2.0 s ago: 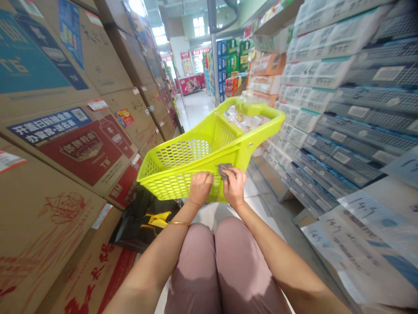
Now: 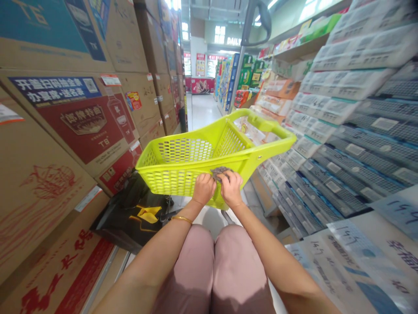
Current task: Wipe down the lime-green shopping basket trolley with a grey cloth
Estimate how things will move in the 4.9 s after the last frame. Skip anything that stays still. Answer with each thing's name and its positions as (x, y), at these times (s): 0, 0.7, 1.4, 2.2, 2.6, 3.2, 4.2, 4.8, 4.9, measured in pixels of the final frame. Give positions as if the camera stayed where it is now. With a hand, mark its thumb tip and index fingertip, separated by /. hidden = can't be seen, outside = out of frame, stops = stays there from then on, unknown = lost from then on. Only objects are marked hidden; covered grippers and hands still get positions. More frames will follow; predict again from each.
grey cloth: (220, 174) (218, 171) (217, 171) (208, 165) (210, 172) (210, 181) (211, 175) (213, 180) (214, 175)
left hand: (216, 181)/(213, 184) (215, 181)/(213, 184) (209, 180)/(208, 180) (208, 179)/(207, 181) (207, 179)/(207, 181) (206, 178)/(207, 172) (207, 179)/(205, 182) stops
right hand: (222, 180)/(217, 175) (220, 178)/(214, 172) (221, 181)/(214, 174) (210, 174)/(205, 167) (215, 180)/(209, 174) (213, 188)/(208, 184) (212, 183)/(208, 179) (214, 186)/(210, 182) (217, 179)/(212, 174)

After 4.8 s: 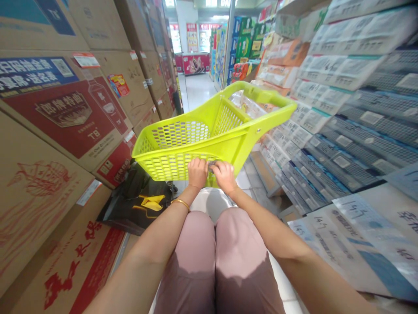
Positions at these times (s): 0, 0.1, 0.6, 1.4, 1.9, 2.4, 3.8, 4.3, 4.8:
grey cloth: (213, 165) (213, 160) (213, 165) (211, 168) (216, 166) (213, 159) (213, 167) (212, 174) (213, 163)
left hand: (207, 162)/(205, 164) (207, 162)/(205, 165) (206, 163)/(205, 164) (206, 165)/(205, 161) (207, 171)/(208, 166) stops
right hand: (214, 171)/(209, 167) (216, 164)/(211, 159) (212, 173)/(208, 170) (214, 175)/(209, 171) (221, 173)/(215, 167) (215, 166)/(210, 160) (215, 174)/(211, 171) (213, 181)/(210, 179) (217, 168)/(212, 166)

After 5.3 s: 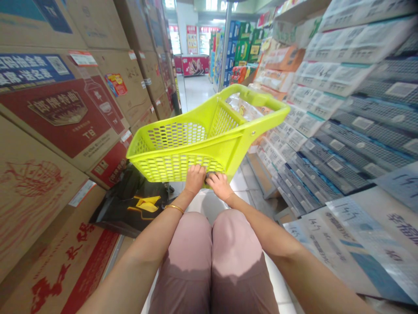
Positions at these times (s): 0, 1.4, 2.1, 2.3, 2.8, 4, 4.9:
grey cloth: (208, 177) (203, 152) (204, 179) (205, 170) (201, 164) (200, 161) (191, 155)
left hand: (205, 171)/(204, 172) (196, 171)/(198, 166) (195, 170)/(200, 166) (195, 170)/(200, 166) (196, 170)/(199, 170) (196, 170)/(199, 170) (187, 169)/(188, 167)
right hand: (209, 184)/(206, 183) (208, 159)/(201, 155) (207, 185)/(203, 183) (208, 174)/(203, 170) (205, 171)/(200, 168) (204, 166)/(199, 164) (197, 160)/(190, 157)

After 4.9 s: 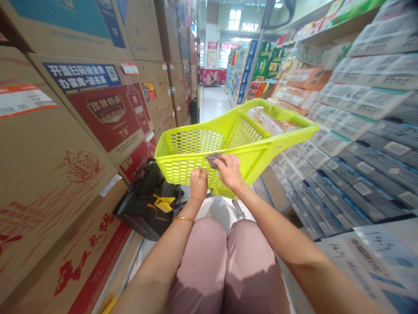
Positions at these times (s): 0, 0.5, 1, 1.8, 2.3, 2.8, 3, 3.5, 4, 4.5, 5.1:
grey cloth: (214, 160) (211, 176) (213, 176) (213, 179) (214, 171) (213, 166) (212, 179) (215, 166) (212, 175) (212, 177) (205, 170)
left hand: (207, 173)/(207, 171) (207, 173)/(208, 174) (209, 172)/(209, 173) (210, 172)/(209, 173) (210, 173)/(209, 173) (209, 173)/(209, 174) (209, 172)/(209, 171) (210, 173)/(209, 172) (208, 174)/(209, 173) (197, 176)/(198, 174) (199, 176)/(200, 176)
right hand: (219, 165)/(212, 162) (214, 182)/(209, 180) (217, 181)/(212, 178) (215, 186)/(211, 183) (217, 175)/(213, 172) (217, 173)/(212, 170) (215, 184)/(212, 182) (219, 170)/(214, 166) (215, 181)/(211, 178) (216, 181)/(210, 178) (209, 177)/(204, 173)

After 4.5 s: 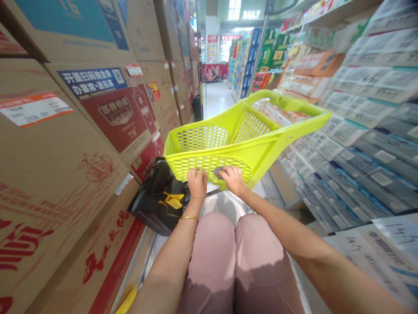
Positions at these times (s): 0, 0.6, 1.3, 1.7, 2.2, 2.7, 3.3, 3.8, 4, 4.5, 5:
grey cloth: (219, 173) (212, 166) (215, 166) (214, 158) (212, 170) (213, 174) (211, 159) (212, 176) (213, 166) (211, 165) (210, 173)
right hand: (224, 176)/(217, 174) (216, 172)/(211, 170) (219, 171)/(214, 169) (218, 163)/(212, 160) (215, 176)/(212, 175) (216, 179)/(213, 178) (216, 167)/(211, 164) (214, 182)/(212, 181) (217, 170)/(213, 167) (216, 171)/(211, 169) (217, 179)/(210, 175)

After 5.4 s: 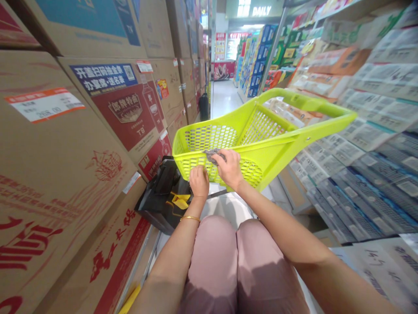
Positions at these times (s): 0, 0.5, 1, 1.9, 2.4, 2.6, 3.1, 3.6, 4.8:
grey cloth: (213, 156) (212, 177) (215, 165) (212, 177) (215, 152) (212, 159) (212, 176) (215, 153) (206, 161)
right hand: (218, 162)/(211, 158) (215, 183)/(211, 181) (219, 167)/(213, 165) (214, 183)/(211, 181) (219, 158)/(213, 155) (217, 165)/(211, 162) (215, 181)/(212, 179) (219, 160)/(213, 156) (211, 165)/(205, 163)

